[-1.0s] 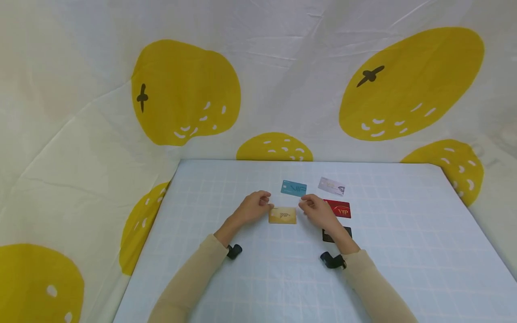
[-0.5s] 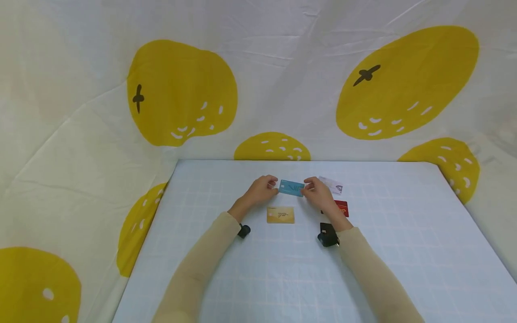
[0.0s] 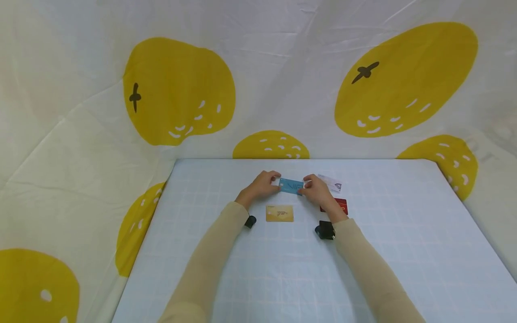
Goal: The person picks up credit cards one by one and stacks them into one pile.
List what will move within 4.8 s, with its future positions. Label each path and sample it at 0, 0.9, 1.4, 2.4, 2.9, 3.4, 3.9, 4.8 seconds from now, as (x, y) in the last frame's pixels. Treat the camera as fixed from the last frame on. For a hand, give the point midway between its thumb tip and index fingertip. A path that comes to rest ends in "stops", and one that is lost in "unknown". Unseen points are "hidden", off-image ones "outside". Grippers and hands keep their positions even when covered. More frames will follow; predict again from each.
teal blue card: (291, 187) (291, 186) (291, 184) (284, 190) (281, 199) (280, 209) (280, 212) (280, 214)
left hand: (280, 183) (280, 184) (278, 182) (272, 187) (267, 197) (266, 207) stops
right hand: (302, 186) (301, 187) (301, 185) (297, 188) (294, 197) (293, 206) (292, 209) (292, 210)

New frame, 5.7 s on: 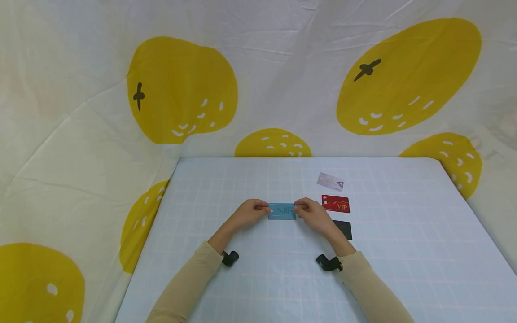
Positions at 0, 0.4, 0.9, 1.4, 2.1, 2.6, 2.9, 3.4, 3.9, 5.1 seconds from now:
pale lavender card: (330, 181) (330, 181) (330, 181) (330, 181) (332, 181) (331, 181) (331, 180) (332, 180) (329, 180) (285, 196)
left hand: (268, 209) (277, 198) (306, 182) (320, 178) (321, 178) (320, 177) (320, 177) (321, 178) (317, 177) (270, 196)
right hand: (294, 208) (303, 201) (329, 187) (343, 180) (345, 184) (344, 184) (344, 183) (346, 182) (343, 181) (298, 195)

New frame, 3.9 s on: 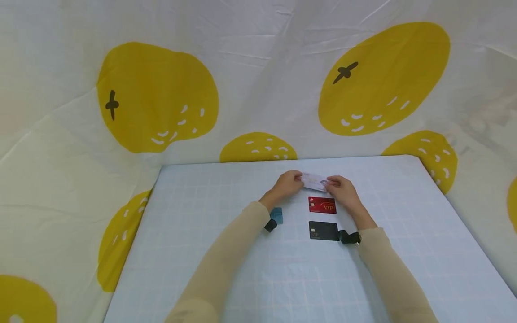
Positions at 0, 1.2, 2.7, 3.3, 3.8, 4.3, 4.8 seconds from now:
pale lavender card: (314, 182) (268, 201) (264, 216) (265, 217) (263, 217) (258, 217) (258, 217)
left hand: (302, 179) (256, 201) (254, 215) (255, 215) (255, 215) (257, 209) (288, 201)
right hand: (328, 182) (284, 198) (280, 213) (280, 213) (280, 213) (286, 209) (307, 199)

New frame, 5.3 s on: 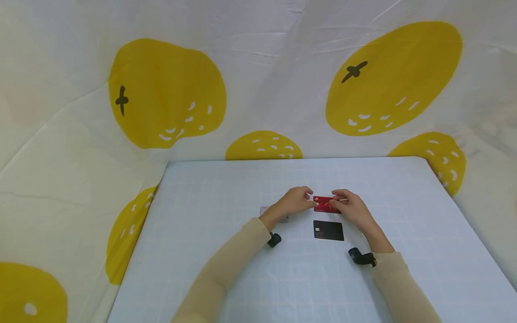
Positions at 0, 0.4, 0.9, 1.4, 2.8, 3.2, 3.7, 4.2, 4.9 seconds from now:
red VIP card: (326, 205) (327, 205) (325, 204) (325, 204) (325, 204) (317, 202) (298, 202) (279, 205) (272, 211)
left hand: (315, 200) (317, 203) (316, 204) (316, 204) (315, 201) (305, 199) (287, 200) (268, 203) (261, 209)
right hand: (333, 197) (339, 198) (338, 204) (339, 204) (340, 198) (332, 198) (314, 197) (295, 200) (287, 205)

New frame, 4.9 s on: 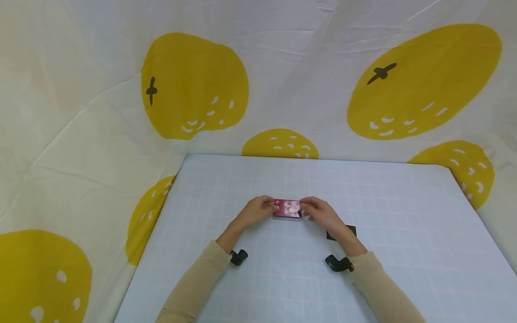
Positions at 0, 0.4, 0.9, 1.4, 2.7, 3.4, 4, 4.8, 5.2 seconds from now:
left hand: (275, 206) (275, 207) (275, 207) (274, 208) (328, 223) (332, 232) (332, 232) (332, 230) (334, 227)
right hand: (302, 204) (300, 206) (300, 207) (301, 207) (345, 215) (354, 233) (356, 235) (355, 229) (357, 224)

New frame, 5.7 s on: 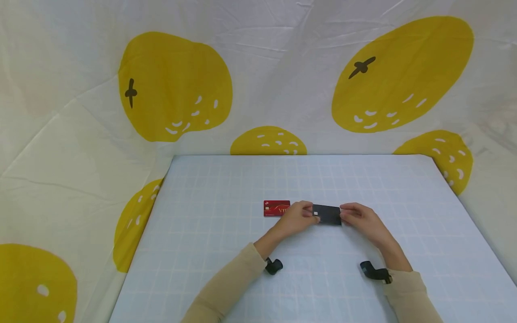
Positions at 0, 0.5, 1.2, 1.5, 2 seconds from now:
black card: (327, 214) (306, 208) (278, 206) stops
left hand: (318, 214) (294, 205) (266, 201) stops
right hand: (342, 211) (319, 205) (293, 202) stops

